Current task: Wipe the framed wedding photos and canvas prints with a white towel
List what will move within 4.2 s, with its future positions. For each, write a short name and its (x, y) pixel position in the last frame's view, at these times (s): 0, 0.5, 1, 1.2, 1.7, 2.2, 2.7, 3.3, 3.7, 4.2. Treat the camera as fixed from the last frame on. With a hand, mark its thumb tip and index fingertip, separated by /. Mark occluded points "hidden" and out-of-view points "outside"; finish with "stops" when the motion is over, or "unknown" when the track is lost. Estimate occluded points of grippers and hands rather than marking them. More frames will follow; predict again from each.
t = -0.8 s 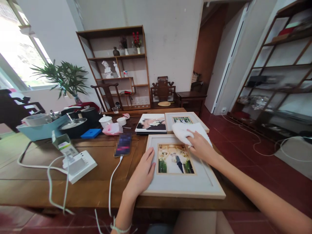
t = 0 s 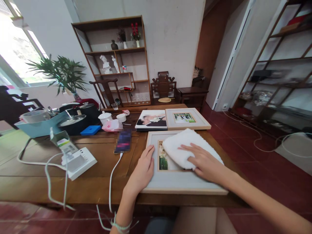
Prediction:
white towel: (190, 150) (195, 147) (197, 151) (192, 131) (201, 175) (187, 130) (186, 179) (174, 145) (185, 157) (163, 135)
right hand: (198, 165)/(187, 165) (195, 162)/(184, 155) (195, 168)/(182, 160) (190, 142)/(181, 136) (205, 202)/(183, 193) (182, 139)/(174, 134) (190, 209)/(167, 194) (171, 161)/(160, 158) (188, 178)/(172, 171) (162, 142)/(154, 142)

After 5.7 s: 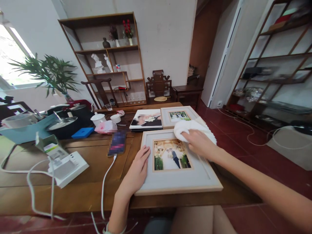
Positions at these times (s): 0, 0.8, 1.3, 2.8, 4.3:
white towel: (194, 133) (197, 168) (210, 166) (178, 165) (198, 112)
right hand: (194, 141)/(184, 138) (190, 190)/(183, 194) (208, 184)/(196, 187) (196, 181)/(180, 193) (205, 118)/(201, 116)

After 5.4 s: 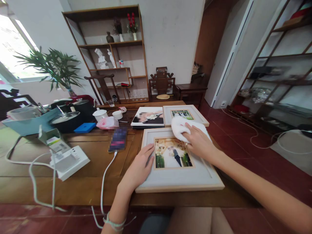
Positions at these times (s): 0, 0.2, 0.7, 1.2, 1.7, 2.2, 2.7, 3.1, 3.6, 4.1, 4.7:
white towel: (189, 130) (186, 132) (194, 159) (188, 139) (194, 157) (188, 138) (188, 156) (182, 137) (181, 167) (178, 134) (182, 155)
right hand: (190, 143)/(180, 136) (186, 143)/(176, 140) (199, 183)/(181, 173) (188, 152)/(176, 148) (195, 176)/(178, 168) (185, 151)/(174, 146) (188, 176)/(172, 169) (181, 151)/(169, 147) (186, 195)/(164, 184) (175, 148)/(164, 142) (187, 177)/(170, 170)

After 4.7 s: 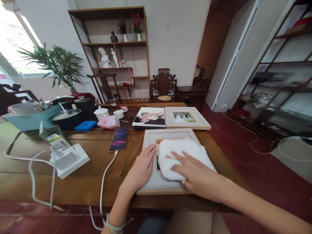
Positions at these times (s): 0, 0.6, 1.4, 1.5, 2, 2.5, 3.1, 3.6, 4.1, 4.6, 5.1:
white towel: (184, 158) (179, 152) (170, 152) (173, 163) (204, 157) (194, 101) (175, 131) (197, 139) (201, 147) (202, 147) (201, 154)
left hand: (153, 158)/(158, 148) (152, 157)/(159, 147) (151, 151)/(152, 138) (152, 151)/(153, 139) (156, 157)/(159, 146) (156, 157)/(158, 148) stops
right hand: (189, 181)/(171, 173) (186, 169)/(169, 172) (171, 171)/(156, 171) (174, 185)/(158, 186) (228, 169)/(215, 173) (200, 119)/(192, 115) (182, 140)/(173, 143) (204, 150)/(191, 153) (209, 161)/(193, 158) (210, 164)/(194, 163) (208, 172)/(189, 166)

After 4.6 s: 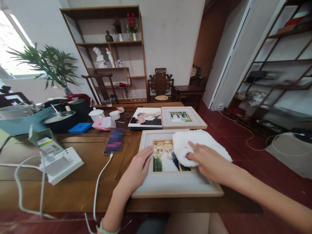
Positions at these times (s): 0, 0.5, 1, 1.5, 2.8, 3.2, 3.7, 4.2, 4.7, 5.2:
white towel: (198, 148) (197, 155) (192, 145) (188, 156) (178, 130) (187, 180) (175, 134) (182, 181) (167, 139) (178, 164)
right hand: (206, 164)/(190, 163) (204, 173)/(186, 167) (194, 160)/(180, 157) (189, 177)/(170, 166) (178, 143)/(165, 137) (190, 218)/(166, 201) (175, 149)/(160, 140) (200, 206)/(170, 209) (165, 155)/(154, 150) (188, 188)/(170, 192)

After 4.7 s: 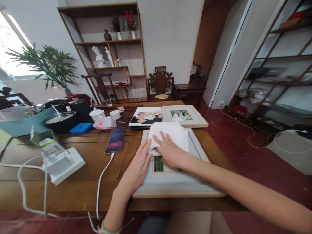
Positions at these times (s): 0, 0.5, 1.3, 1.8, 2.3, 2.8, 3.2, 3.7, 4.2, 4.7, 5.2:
white towel: (168, 138) (180, 163) (176, 106) (162, 130) (195, 131) (207, 160) (192, 124) (206, 158) (194, 131) (204, 151) (199, 149)
left hand: (151, 154)/(153, 140) (151, 154)/(150, 141) (152, 157)/(155, 145) (153, 157)/(156, 147) stops
right hand: (166, 154)/(156, 149) (190, 186)/(172, 191) (178, 122)/(168, 123) (162, 141)/(160, 142) (205, 141)/(193, 144) (234, 168)/(219, 173) (201, 134)/(187, 130) (221, 179)/(201, 180) (198, 143)/(185, 138) (213, 168)/(196, 170) (205, 166)/(188, 161)

